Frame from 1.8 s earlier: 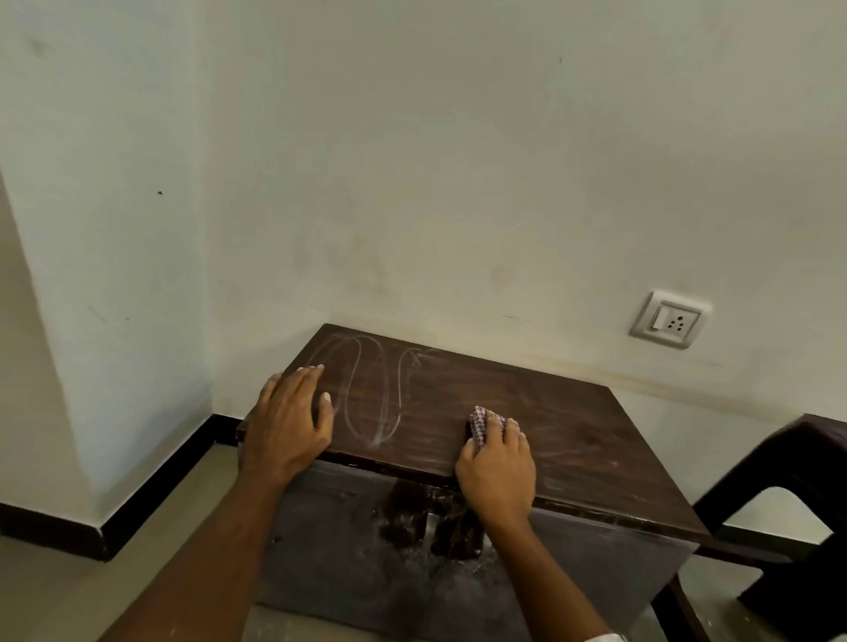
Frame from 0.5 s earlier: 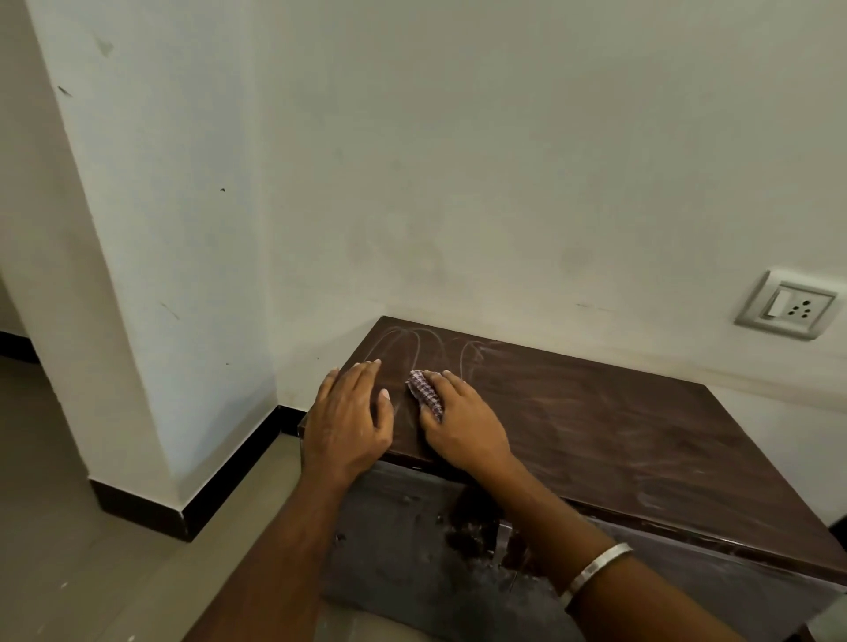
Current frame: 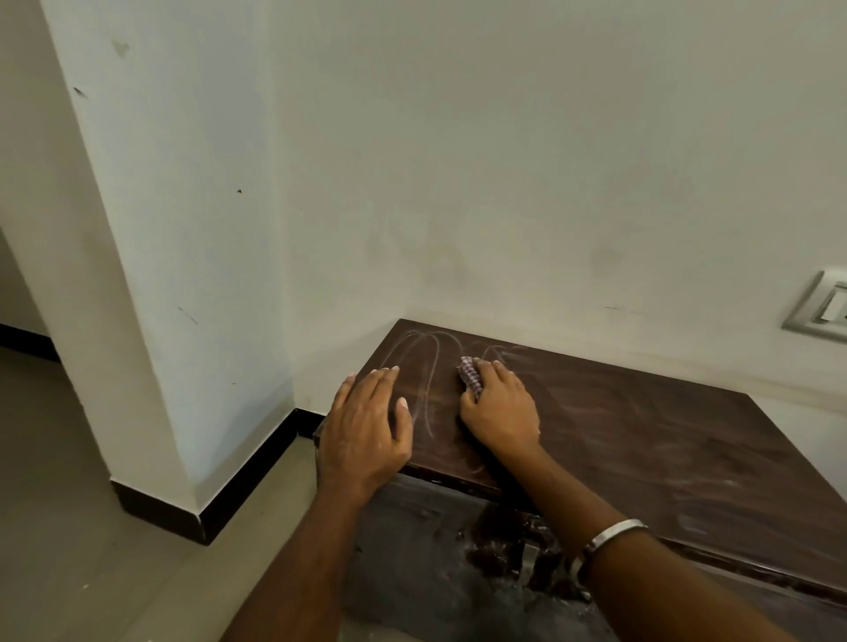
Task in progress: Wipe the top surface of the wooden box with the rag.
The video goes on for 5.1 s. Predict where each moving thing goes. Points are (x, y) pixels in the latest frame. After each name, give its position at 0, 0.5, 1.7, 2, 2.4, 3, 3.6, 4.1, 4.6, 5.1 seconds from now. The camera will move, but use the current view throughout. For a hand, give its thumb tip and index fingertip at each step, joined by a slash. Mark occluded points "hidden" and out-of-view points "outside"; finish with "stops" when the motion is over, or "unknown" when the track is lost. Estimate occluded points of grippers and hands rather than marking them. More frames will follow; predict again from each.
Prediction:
checkered rag: (472, 377) (521, 363) (464, 336) (438, 336) (478, 335) (428, 325) (412, 321) (381, 351) (380, 354) (373, 368)
left hand: (401, 400)/(394, 370) (402, 400)/(395, 370) (404, 401)/(397, 371) (403, 401)/(398, 367) (404, 401)/(397, 367) (404, 400)/(397, 363) (403, 399)/(394, 359) (359, 391)/(348, 356) (353, 391)/(338, 357) (335, 398)/(317, 364)
right hand: (467, 387)/(479, 357) (515, 374)/(526, 349) (459, 347)/(472, 327) (433, 344)/(442, 322) (472, 345)/(485, 326) (422, 336)/(430, 313) (407, 331)/(412, 308) (377, 360)/(375, 330) (376, 363)/(377, 334) (367, 378)/(367, 344)

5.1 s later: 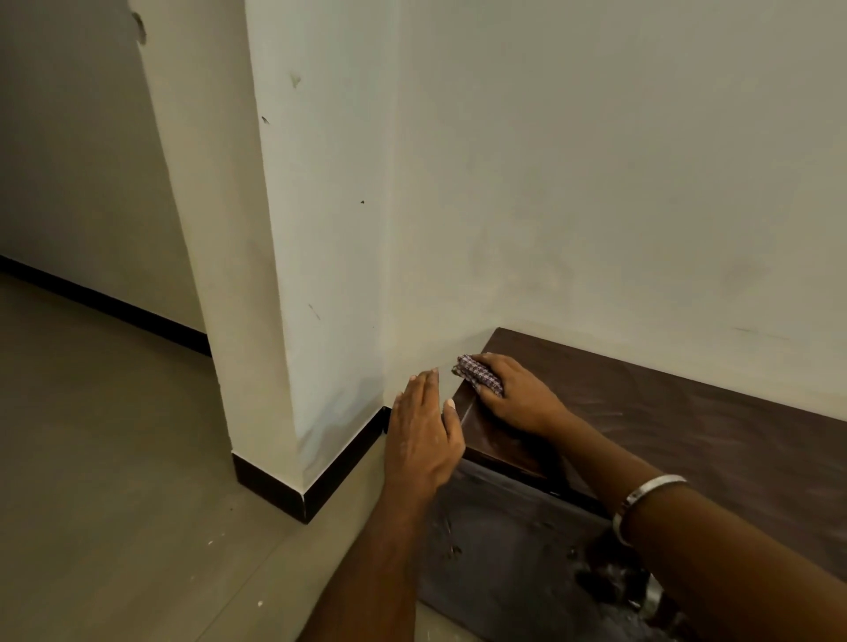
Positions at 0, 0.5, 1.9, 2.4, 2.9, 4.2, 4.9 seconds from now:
checkered rag: (480, 375) (462, 424) (744, 468) (547, 450) outside (587, 385) (417, 429)
left hand: (448, 400)/(430, 366) (411, 392)/(396, 367) (477, 395)/(464, 369) (501, 403)/(488, 374) (596, 430)/(583, 394) (448, 390)/(438, 361) (382, 394)/(374, 364)
right hand: (476, 384)/(474, 351) (462, 436)/(452, 391) (731, 486)/(755, 461) (545, 471)/(554, 423) outside (576, 402)/(586, 368) (406, 444)/(401, 408)

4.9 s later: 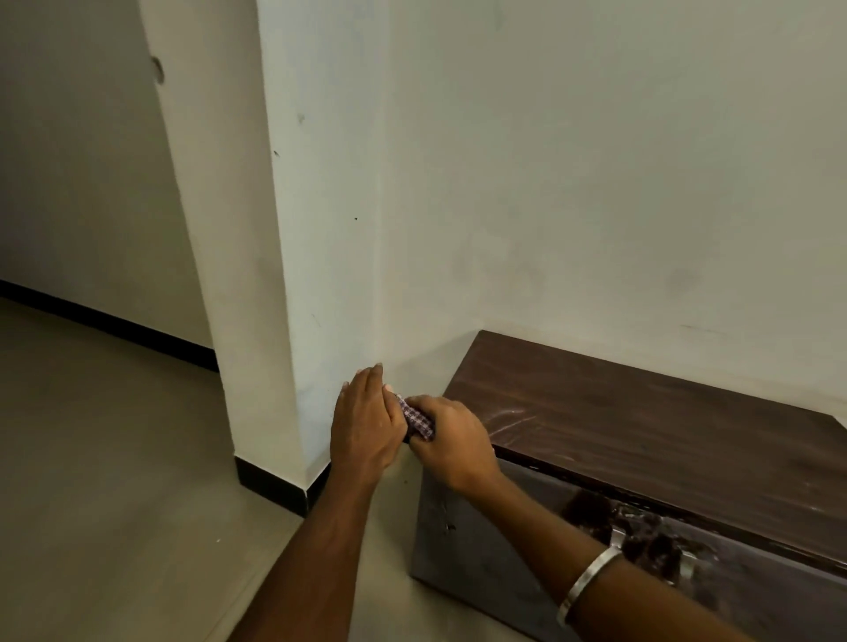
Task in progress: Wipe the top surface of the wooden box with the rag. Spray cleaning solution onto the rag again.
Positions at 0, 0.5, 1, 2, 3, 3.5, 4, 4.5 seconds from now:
checkered rag: (417, 418) (445, 419) (628, 414) (413, 461) (668, 374) outside outside outside
left hand: (385, 390)/(376, 365) (392, 405)/(382, 381) (454, 427)/(444, 386) (378, 415)/(371, 372) (671, 362)/(660, 367) outside outside outside
right hand: (408, 431)/(402, 401) (441, 436)/(435, 400) (631, 430)/(636, 404) (399, 478)/(386, 444) (676, 363)/(655, 344) outside outside unknown

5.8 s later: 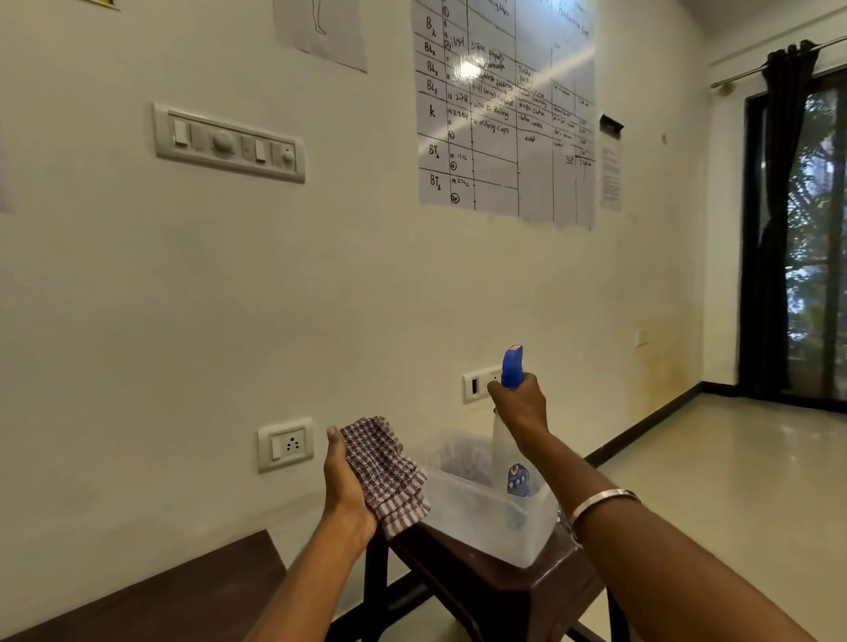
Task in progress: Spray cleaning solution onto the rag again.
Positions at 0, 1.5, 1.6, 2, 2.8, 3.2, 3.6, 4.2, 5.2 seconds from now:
checkered rag: (384, 473) (175, 507) (138, 523) (2, 606) outside outside outside outside (406, 406)
clear spray bottle with blue nozzle: (511, 437) (350, 457) (315, 498) outside outside outside outside outside (458, 383)
left hand: (335, 428)/(382, 430) (86, 454)/(182, 446) (38, 470)/(146, 460) outside/(14, 538) outside outside outside/(14, 586) outside/(43, 585) (393, 356)/(418, 368)
right hand: (490, 384)/(503, 380) (324, 360)/(330, 367) (282, 398)/(288, 406) (55, 594)/(76, 608) outside outside outside outside (432, 275)/(445, 293)

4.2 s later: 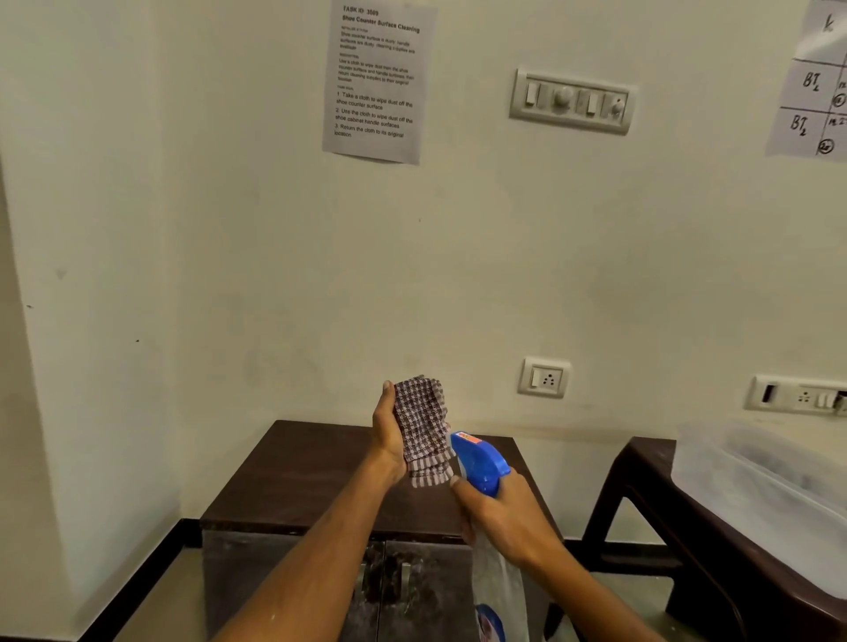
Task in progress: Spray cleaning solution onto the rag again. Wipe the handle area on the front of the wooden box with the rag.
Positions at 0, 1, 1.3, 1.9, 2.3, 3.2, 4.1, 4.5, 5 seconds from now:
checkered rag: (423, 429) (728, 374) (752, 407) (703, 432) (683, 423) (441, 483) (399, 598) (401, 631) (402, 633)
clear spray bottle with blue nozzle: (495, 567) (827, 366) outside outside outside hidden hidden hidden hidden
left hand: (391, 384)/(433, 400) (727, 320)/(755, 340) (740, 359)/(761, 375) (695, 386)/(711, 400) (678, 375)/(692, 392) (429, 444)/(435, 455) (394, 571)/(381, 580) (393, 598)/(382, 604) (393, 603)/(380, 604)
right hand: (449, 480)/(458, 490) (828, 240)/(837, 263) outside (844, 368)/outside outside (450, 463)/(438, 449) (404, 573)/(409, 568) (405, 607)/(408, 599) (407, 608)/(410, 600)

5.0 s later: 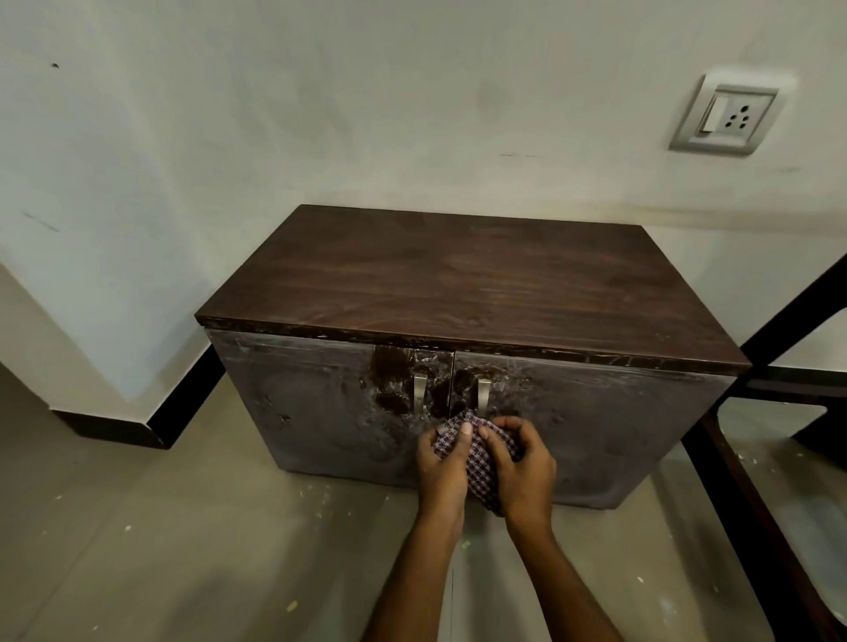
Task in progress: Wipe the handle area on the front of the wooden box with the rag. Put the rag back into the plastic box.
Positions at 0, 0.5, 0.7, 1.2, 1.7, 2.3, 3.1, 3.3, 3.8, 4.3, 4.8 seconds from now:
checkered rag: (478, 454) (478, 451) (477, 455) (482, 428) (454, 407) (419, 404) (419, 437) (420, 439) (424, 456) (432, 402) (773, 176)
left hand: (466, 421)/(448, 420) (469, 430)/(450, 427) (471, 431)/(449, 429) (480, 402)/(454, 392) (450, 382)/(428, 383) (412, 377)/(394, 383) (412, 423)/(401, 419) (414, 429)/(397, 424) (416, 437)/(401, 433) (411, 360)/(387, 350) outside/(686, 112)
right hand: (485, 429)/(488, 422) (482, 424)/(489, 419) (482, 425)/(489, 422) (491, 399)/(501, 393) (471, 383)/(477, 378) (429, 380)/(433, 372) (425, 415)/(430, 413) (426, 417)/(433, 412) (431, 427)/(439, 424) (421, 399)/(444, 366) (834, 134)/(813, 112)

